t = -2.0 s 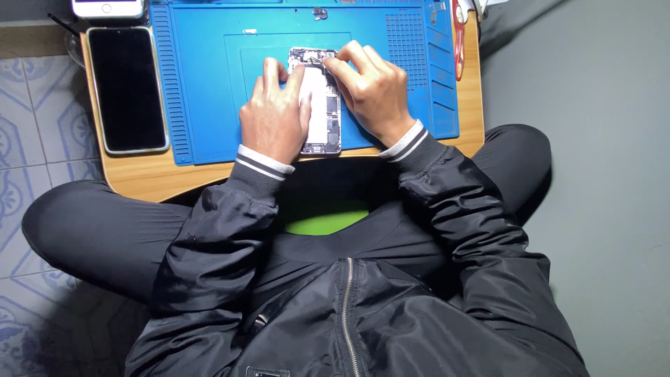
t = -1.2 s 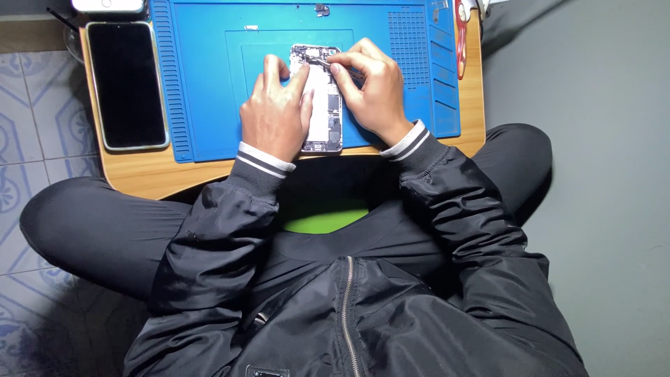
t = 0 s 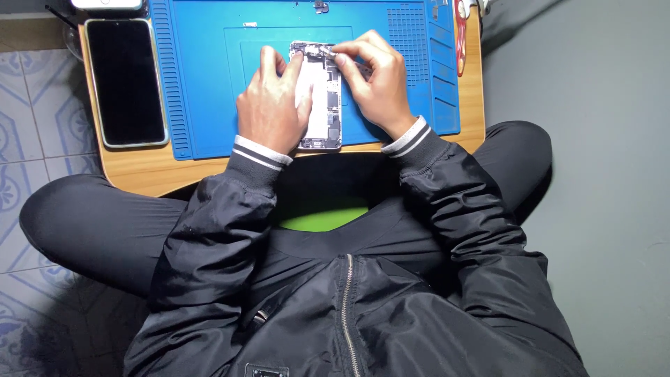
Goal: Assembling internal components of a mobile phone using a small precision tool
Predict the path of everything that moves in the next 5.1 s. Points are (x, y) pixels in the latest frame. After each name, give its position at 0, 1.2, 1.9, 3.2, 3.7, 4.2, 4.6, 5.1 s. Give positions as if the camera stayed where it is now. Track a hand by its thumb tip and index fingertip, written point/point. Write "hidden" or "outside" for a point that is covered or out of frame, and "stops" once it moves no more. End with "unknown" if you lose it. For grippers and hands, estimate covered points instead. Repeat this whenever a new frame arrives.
metal tweezers: (351, 60) (324, 69) (321, 75) hidden (319, 71) (321, 69) (321, 70) hidden
right hand: (338, 56)/(335, 50) (331, 72)/(314, 56) (328, 74)/(314, 57) (321, 66)/(309, 49) (322, 63)/(310, 49) (323, 65)/(311, 46) (323, 66)/(310, 47) (321, 63)/(309, 53)

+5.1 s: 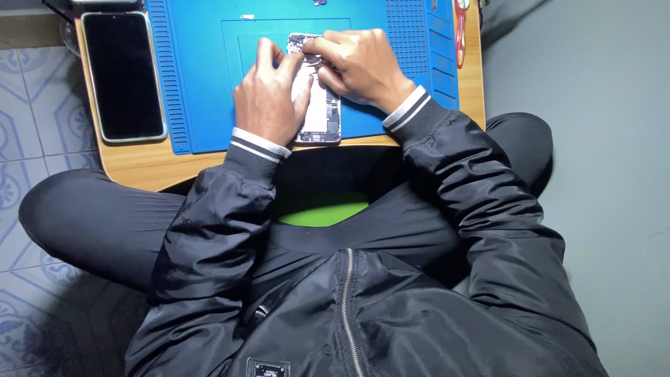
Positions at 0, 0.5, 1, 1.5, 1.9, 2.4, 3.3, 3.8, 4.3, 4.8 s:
right hand: (322, 55)/(310, 46) (321, 56)/(311, 43) (322, 56)/(309, 47) (322, 55)/(309, 43) (323, 55)/(310, 41) (323, 57)/(311, 38) (322, 54)/(308, 39) (323, 56)/(305, 43) (327, 56)/(308, 39) (378, 13)/(371, 11)

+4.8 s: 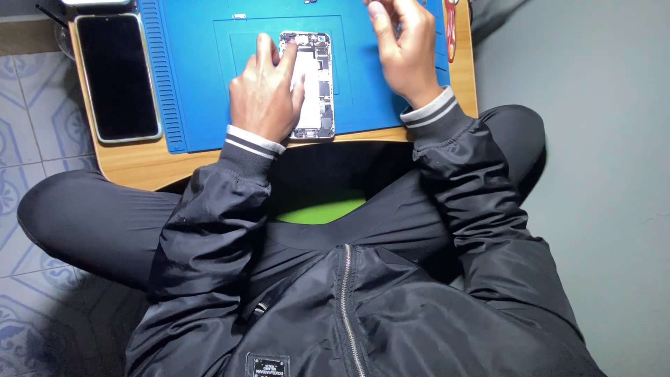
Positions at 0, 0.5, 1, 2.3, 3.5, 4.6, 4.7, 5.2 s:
metal tweezers: hidden (382, 9) (397, 43) (345, 22) outside (351, 41) stops
left hand: (293, 70)/(286, 43) (290, 74)/(291, 44) (290, 76)/(291, 45) (294, 71)/(278, 43) (287, 77)/(281, 58) (297, 60)/(292, 43) (299, 64)/(298, 52) (301, 70)/(300, 64)
right hand: (370, 6)/(363, 5) (384, 12)/outside (406, 14)/outside (321, 21)/(313, 5) (250, 4)/(248, 2) (328, 48)/(326, 43) (332, 51)/(330, 48) (337, 46)/(336, 46)

